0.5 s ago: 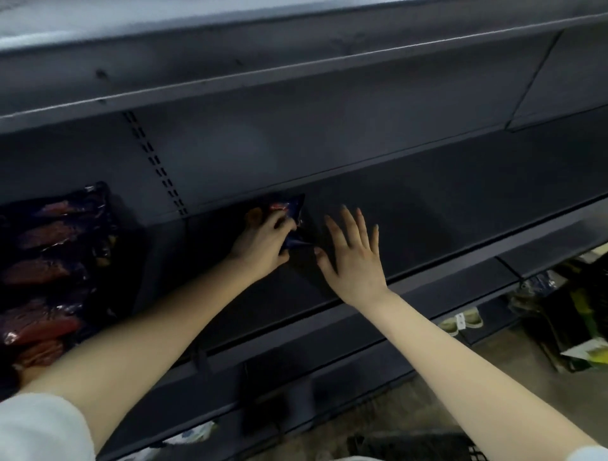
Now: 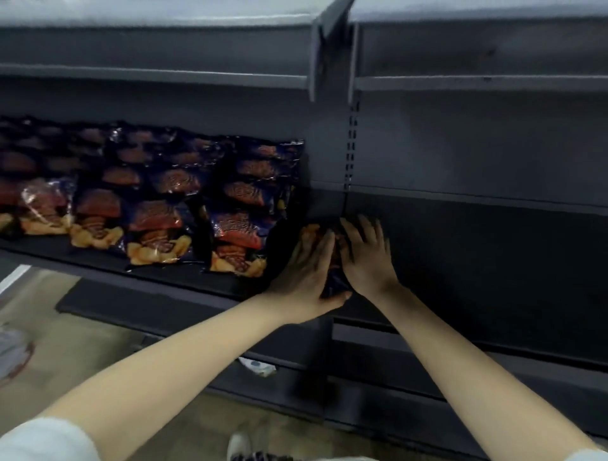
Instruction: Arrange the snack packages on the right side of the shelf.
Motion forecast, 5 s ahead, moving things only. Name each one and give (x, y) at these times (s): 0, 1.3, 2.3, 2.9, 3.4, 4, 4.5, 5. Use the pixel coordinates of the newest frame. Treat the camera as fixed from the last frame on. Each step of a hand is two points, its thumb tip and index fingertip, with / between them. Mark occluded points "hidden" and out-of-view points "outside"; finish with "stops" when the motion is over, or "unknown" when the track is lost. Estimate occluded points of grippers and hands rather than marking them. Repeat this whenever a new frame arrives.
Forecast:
dark blue and orange chip bag: (326, 257) (315, 246) outside outside outside outside outside outside
left hand: (348, 292)/(331, 231) (281, 203)/(266, 169) outside outside outside outside outside outside
right hand: (343, 237)/(345, 212) (318, 208)/(288, 175) outside outside outside outside outside outside

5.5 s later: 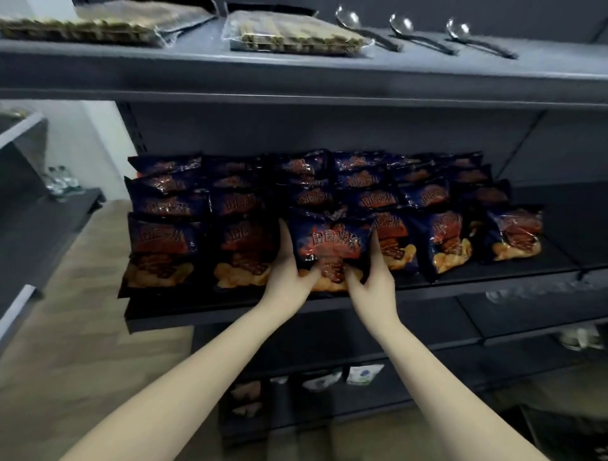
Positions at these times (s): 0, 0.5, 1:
dark blue and orange chip bag: (329, 253) (321, 244) (314, 244)
left hand: (323, 262)/(282, 215) (315, 251)/(290, 216) (315, 248)/(283, 221)
right hand: (347, 265)/(373, 228) (331, 261)/(343, 224) (324, 264)/(335, 224)

